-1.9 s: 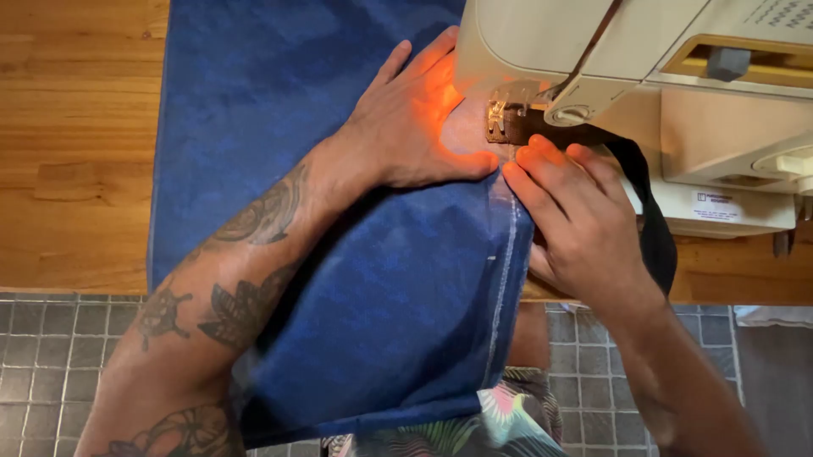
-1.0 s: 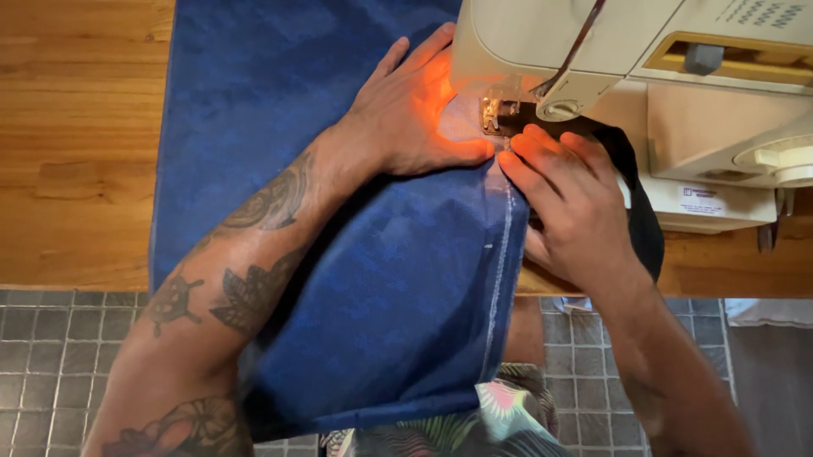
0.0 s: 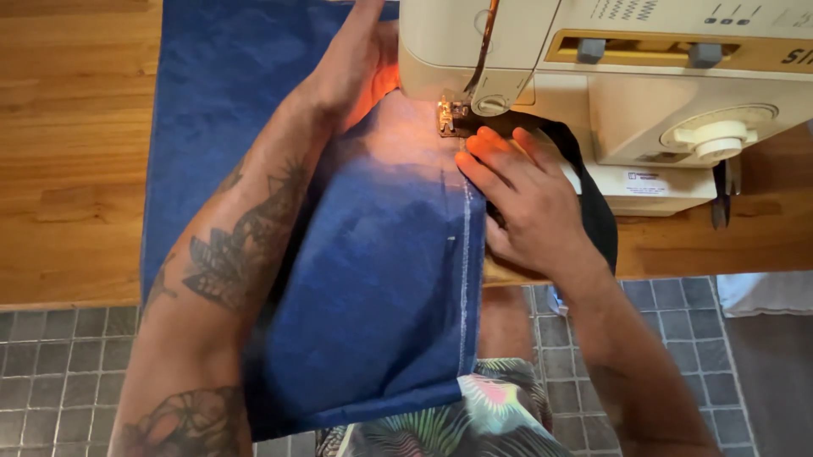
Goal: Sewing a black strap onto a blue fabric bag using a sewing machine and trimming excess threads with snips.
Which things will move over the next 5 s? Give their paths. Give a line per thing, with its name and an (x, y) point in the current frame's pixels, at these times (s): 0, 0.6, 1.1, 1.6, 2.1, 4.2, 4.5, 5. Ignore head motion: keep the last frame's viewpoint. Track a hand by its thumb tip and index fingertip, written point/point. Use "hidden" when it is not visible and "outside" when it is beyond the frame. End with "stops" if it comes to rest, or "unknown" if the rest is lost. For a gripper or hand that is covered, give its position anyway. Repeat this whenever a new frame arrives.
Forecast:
black strap: (569, 146) (571, 146) (567, 147) (565, 148) (570, 146) (563, 140) (597, 196) (598, 224)
left hand: outside/(477, 40) outside/(463, 28) (377, 8)/(465, 39) outside/(483, 43) outside/(449, 5) (439, 160)/(453, 81) (430, 160)/(450, 86) (409, 112)/(448, 76)
right hand: (476, 199)/(458, 158) (477, 200)/(458, 159) (479, 199)/(457, 159) (482, 202)/(457, 160) (486, 204)/(461, 160) (609, 180)/(596, 154) (451, 188)/(467, 131) (430, 172)/(453, 152)

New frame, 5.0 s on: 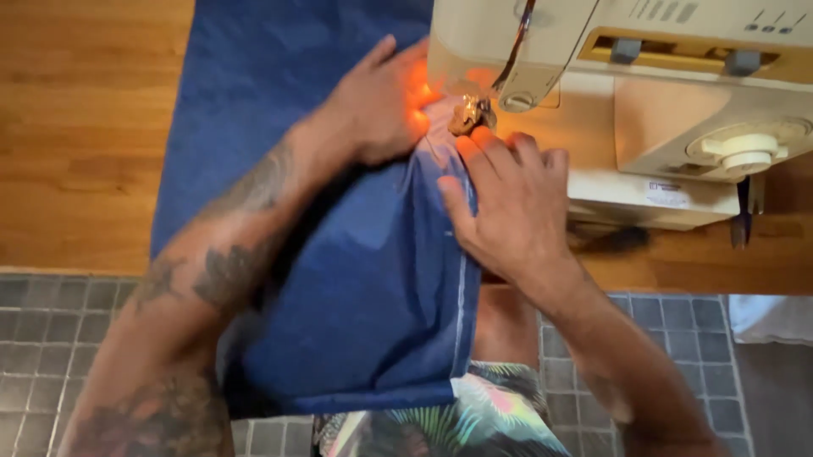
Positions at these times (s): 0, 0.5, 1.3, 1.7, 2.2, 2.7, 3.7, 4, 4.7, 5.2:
blue fabric bag: (340, 209) (330, 226) (303, 186) (293, 183) (291, 180) (285, 172) (326, 176) (311, 197) (313, 210) (325, 210)
black strap: (610, 237) (508, 123) (581, 227) (580, 202) (562, 191) (537, 177) (549, 150) (559, 127) (552, 164) (552, 164)
blue-handled thread snips: (742, 218) (742, 218) (742, 218) (742, 218) (742, 218) (742, 218) (742, 218) (739, 218) (512, 242) (469, 169)
left hand: (426, 115)/(467, 82) (425, 154)/(437, 102) (476, 165)/(448, 121) (450, 128)/(431, 129) (426, 119)/(442, 106) (424, 105)/(418, 101) (441, 107)/(448, 74) (448, 118)/(444, 79) (452, 110)/(451, 92) (457, 107)/(453, 98)
right hand: (444, 177)/(468, 157) (496, 154)/(492, 143) (497, 136)/(493, 126) (494, 98)/(482, 49) (515, 86)/(515, 46) (498, 71)/(503, 46) (748, 239)/(762, 232) (730, 223)/(749, 231) (521, 255)/(519, 231) (476, 171)/(497, 164)

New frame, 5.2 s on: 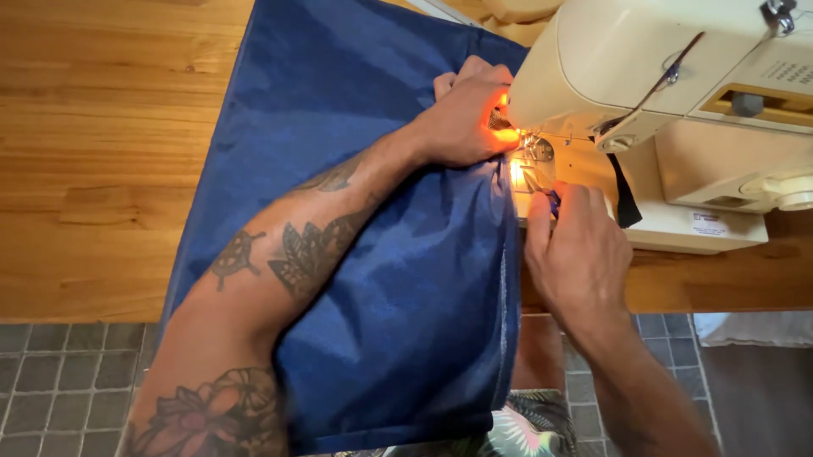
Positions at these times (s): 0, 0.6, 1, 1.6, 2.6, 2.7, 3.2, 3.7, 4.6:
blue fabric bag: (368, 235) (371, 231) (370, 227) (362, 219) (260, 265) (261, 265) (276, 264) (274, 258) (277, 249)
black strap: (622, 193) (622, 193) (622, 193) (627, 184) (413, 137) (423, 142) (436, 153) stops
blue-handled thread snips: (551, 199) (540, 184) (544, 184) (543, 203) (454, 200) (443, 206) (481, 275) (480, 269) (486, 286)
left hand: (516, 134)/(509, 125) (521, 133)/(512, 128) (521, 134)/(511, 132) (490, 134)/(484, 124) (372, 264)/(353, 245) (383, 271)/(362, 232) (408, 275)/(389, 237) (385, 277)/(400, 240) (410, 284)/(396, 239)
right hand: (540, 199)/(556, 192) (533, 177)/(548, 183) (537, 177)/(553, 185) (525, 199)/(540, 186) (427, 191)/(395, 169) (421, 201)/(390, 178) (413, 262)/(416, 246) (436, 251)/(434, 251) (437, 275)/(431, 249)

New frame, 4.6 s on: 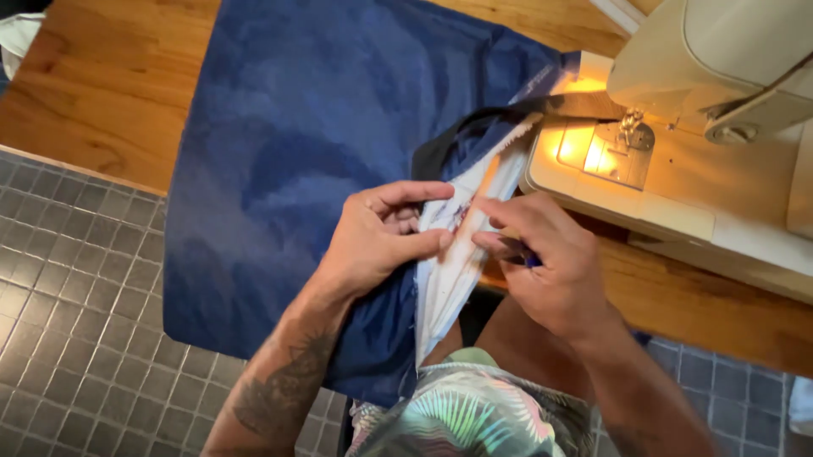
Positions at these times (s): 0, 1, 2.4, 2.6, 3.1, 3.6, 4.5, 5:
blue-handled thread snips: (523, 253) (478, 248) (494, 261) (492, 255) (481, 237) (467, 234) stops
left hand: (453, 239)/(452, 195) (450, 241)/(450, 194) (442, 246)/(448, 175) (440, 245)/(445, 174) (439, 245)/(443, 174) (427, 230)/(436, 169) stops
right hand: (481, 236)/(481, 207) (468, 218)/(452, 222) (474, 275)/(490, 239) (485, 270)/(493, 233) (480, 252)/(485, 221) (467, 251)/(473, 216) (470, 248)/(473, 218) (473, 248)/(473, 219)

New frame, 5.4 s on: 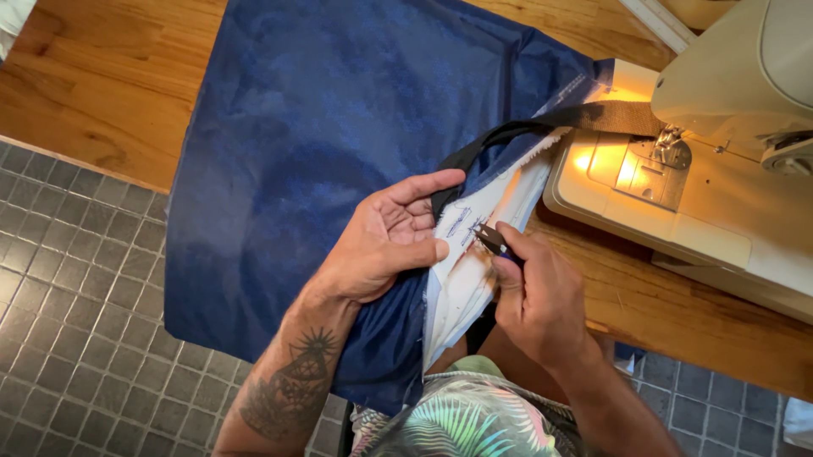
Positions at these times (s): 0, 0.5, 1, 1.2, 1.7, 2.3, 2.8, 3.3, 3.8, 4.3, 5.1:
blue-handled thread snips: (497, 244) (500, 239) (499, 235) (504, 236) (507, 237) (491, 259) (505, 238) (541, 253) (557, 259) (542, 264) (516, 297)
left hand: (451, 249)/(460, 177) (453, 250)/(463, 178) (462, 258)/(467, 183) (464, 260)/(468, 185) (465, 260)/(469, 187) (464, 262)/(468, 184) (466, 263)/(471, 187) (468, 262)/(474, 187) (467, 257)/(473, 185) (448, 243)/(454, 179) (444, 245)/(453, 179)
right hand: (500, 262)/(505, 228) (500, 259)/(504, 224) (503, 255)/(505, 220) (512, 250)/(508, 223) (513, 255)/(508, 226) (496, 278)/(493, 243) (510, 255)/(509, 223) (490, 243)/(507, 218) (529, 238)/(527, 237) (489, 238)/(505, 217) (477, 283)/(474, 274)

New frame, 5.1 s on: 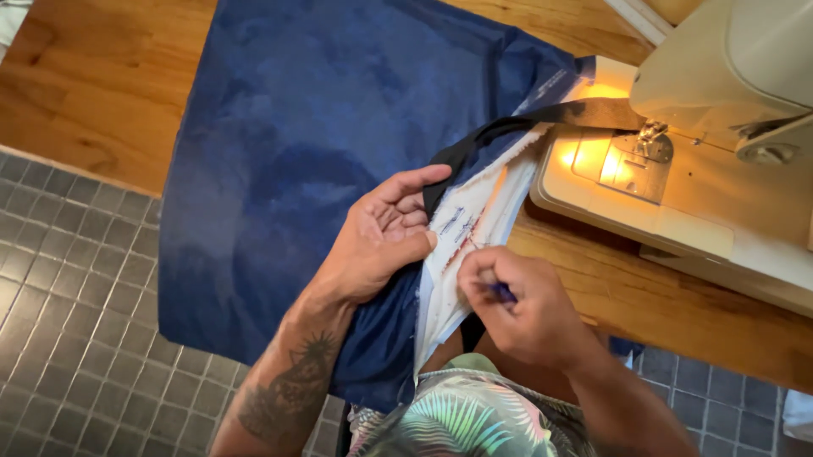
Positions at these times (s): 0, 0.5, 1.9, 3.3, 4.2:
blue fabric bag: (343, 175) (342, 178) (347, 186) (266, 162) (263, 161)
black strap: (530, 118) (530, 118) (611, 209) (508, 56) (550, 83)
blue-handled thread snips: (500, 291) (519, 253) (573, 269) (613, 279) (612, 280)
left hand: (430, 241)/(437, 176) (431, 242)/(437, 176) (485, 250)/(494, 232) (445, 69)/(445, 17) (801, 53)/(785, 78)
right hand: (463, 278)/(459, 269) (480, 240)/(480, 236) (526, 255)/(554, 269) (614, 294)/(622, 265) (625, 294)/(636, 267)

